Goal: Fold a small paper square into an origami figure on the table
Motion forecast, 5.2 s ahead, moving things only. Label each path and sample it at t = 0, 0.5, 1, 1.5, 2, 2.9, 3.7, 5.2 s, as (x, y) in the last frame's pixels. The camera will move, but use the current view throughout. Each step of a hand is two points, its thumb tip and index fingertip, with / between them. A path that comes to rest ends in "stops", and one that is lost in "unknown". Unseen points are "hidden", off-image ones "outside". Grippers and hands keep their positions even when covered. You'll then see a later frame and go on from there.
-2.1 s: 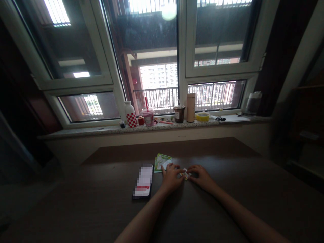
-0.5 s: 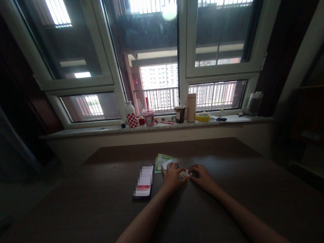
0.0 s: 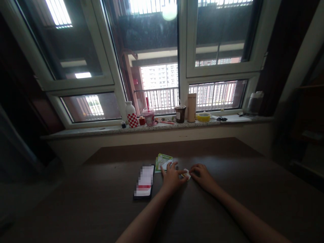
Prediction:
left hand: (189, 178)/(187, 172) (188, 177)/(186, 169) (189, 178)/(186, 168) (188, 178)/(183, 165) (188, 177)/(185, 169) stops

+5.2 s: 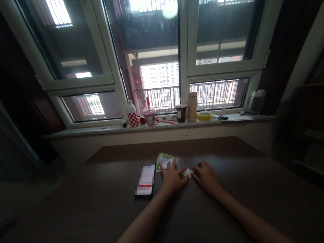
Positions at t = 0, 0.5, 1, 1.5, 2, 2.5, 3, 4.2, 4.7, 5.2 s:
left hand: (190, 177)/(187, 168) (190, 177)/(187, 167) (189, 176)/(187, 168) (188, 175)/(187, 169) (187, 175)/(184, 173) (184, 173)/(183, 174) (187, 177)/(186, 168) (188, 178)/(186, 175) (188, 177)/(185, 177) (185, 173)/(183, 172)
right hand: (192, 173)/(194, 172) (192, 175)/(187, 173) stops

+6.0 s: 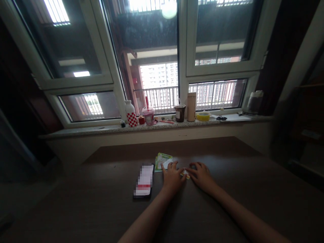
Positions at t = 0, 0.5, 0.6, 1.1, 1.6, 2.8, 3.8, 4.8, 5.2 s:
left hand: (187, 175)/(185, 169) (187, 175)/(185, 169) (187, 175)/(185, 170) (186, 175)/(185, 169) (186, 175)/(184, 169) (183, 171)/(184, 169) (182, 170)/(182, 168) (184, 173)/(183, 170) (183, 173)/(183, 169)
right hand: (189, 173)/(185, 169) (189, 173)/(187, 169) (189, 173)/(188, 169) (190, 173)/(193, 173) (190, 173)/(190, 170) (190, 172)/(189, 170) (191, 170)/(189, 170) (192, 173)/(185, 170) (192, 173)/(186, 173)

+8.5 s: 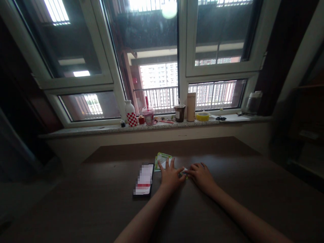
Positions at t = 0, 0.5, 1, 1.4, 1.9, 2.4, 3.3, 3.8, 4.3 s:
left hand: (187, 176)/(185, 168) (185, 176)/(183, 174) (185, 176)/(182, 177) (184, 176)/(182, 177) (184, 175)/(184, 170) (185, 175)/(183, 169) (186, 176)/(185, 170) stops

